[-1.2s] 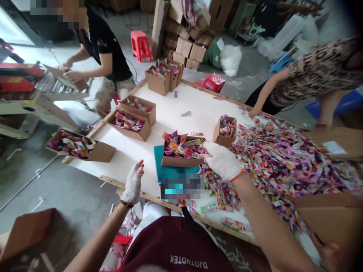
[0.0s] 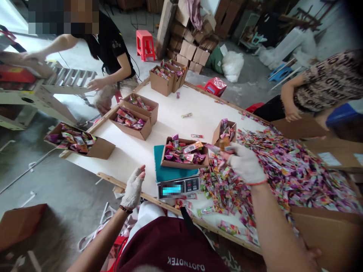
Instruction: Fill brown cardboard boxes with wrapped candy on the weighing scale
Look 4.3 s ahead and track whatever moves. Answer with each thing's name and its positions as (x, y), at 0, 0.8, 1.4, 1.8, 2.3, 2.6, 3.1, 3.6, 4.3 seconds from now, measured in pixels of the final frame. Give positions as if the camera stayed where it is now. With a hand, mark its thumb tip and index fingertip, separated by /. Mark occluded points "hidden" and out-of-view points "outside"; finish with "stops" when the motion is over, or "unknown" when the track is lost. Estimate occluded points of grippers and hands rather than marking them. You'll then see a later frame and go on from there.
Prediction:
brown cardboard box of candy: (185, 153) (185, 152) (188, 153) (174, 149) (124, 130) (127, 126) (130, 121) stops
brown cardboard box of candy: (225, 135) (225, 135) (225, 135) (225, 135) (225, 135) (226, 131) (227, 141) (178, 159) (178, 164)
left hand: (144, 172)/(144, 166) (168, 147)/(168, 139) (179, 154)/(181, 150) (163, 156)/(154, 140) unknown
right hand: (221, 152)/(221, 151) (196, 146)/(190, 143) (227, 147)/(227, 144) (185, 165)/(183, 164) (134, 143)/(130, 141) (202, 129)/(206, 124) (228, 150)/(227, 151) (192, 170)/(189, 171) (190, 159)/(188, 146)

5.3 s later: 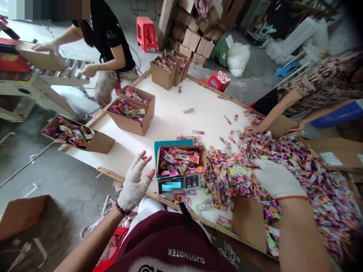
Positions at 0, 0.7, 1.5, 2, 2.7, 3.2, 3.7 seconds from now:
brown cardboard box of candy: (181, 162) (181, 162) (181, 162) (164, 155) (97, 114) (157, 122) (157, 122)
brown cardboard box of candy: (78, 135) (78, 135) (78, 135) (78, 136) (108, 104) stops
brown cardboard box of candy: (252, 224) (252, 224) (252, 224) (252, 224) (252, 224) (244, 200) (237, 183)
left hand: (154, 170)/(153, 158) (147, 170)/(146, 162) (152, 167)/(150, 159) (75, 135)/(72, 137) (97, 134)/(97, 137) unknown
right hand: (255, 168)/(250, 167) (186, 204)/(187, 196) (207, 170)/(203, 161) (180, 173)/(177, 169) (118, 142)/(117, 137) unknown

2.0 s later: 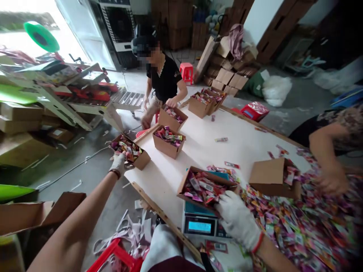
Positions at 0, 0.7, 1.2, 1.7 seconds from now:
brown cardboard box of candy: (205, 190) (156, 142) (218, 165) (218, 165)
brown cardboard box of candy: (130, 152) (155, 128) stops
brown cardboard box of candy: outside outside outside (293, 253)
left hand: (129, 152)/(126, 152) (144, 152)/(141, 154) unknown
right hand: (217, 215)/(213, 208) (158, 163)/(157, 158) unknown

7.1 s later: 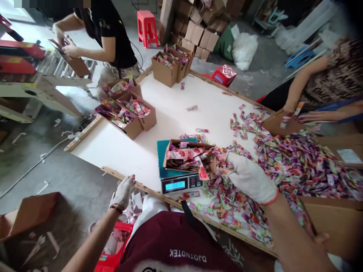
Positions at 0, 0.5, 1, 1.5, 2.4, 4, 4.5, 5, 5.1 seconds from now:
brown cardboard box of candy: (189, 157) (189, 157) (189, 157) (189, 157) (189, 157) hidden hidden (116, 118) (116, 118)
brown cardboard box of candy: (282, 123) (282, 123) (282, 123) (282, 123) (282, 123) (225, 124) (223, 128) (190, 153) (190, 154)
left hand: (135, 175)/(135, 175) (138, 167)/(140, 165) (146, 170)/(147, 167) (146, 165)/(147, 163) (149, 162)/(150, 159) unknown
right hand: (223, 167)/(217, 160) (213, 163)/(198, 153) unknown

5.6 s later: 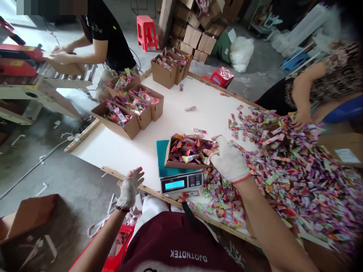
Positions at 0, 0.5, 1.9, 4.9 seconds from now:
brown cardboard box of candy: (190, 153) (111, 131) stops
brown cardboard box of candy: (262, 219) (262, 219) hidden (190, 154)
left hand: (131, 170)/(141, 169) (144, 173)/(149, 170) (169, 135)/(168, 128) unknown
right hand: (205, 150)/(211, 140) (202, 150)/(198, 148) (215, 171)/(206, 155) (207, 160)/(203, 149)

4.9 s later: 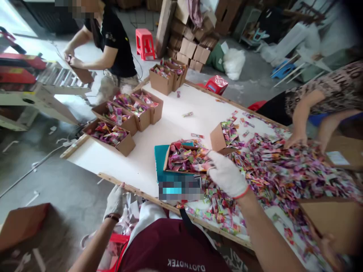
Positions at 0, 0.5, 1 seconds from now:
right hand: (204, 164)/(200, 153) (200, 159)/(201, 147) (211, 155)/(207, 156)

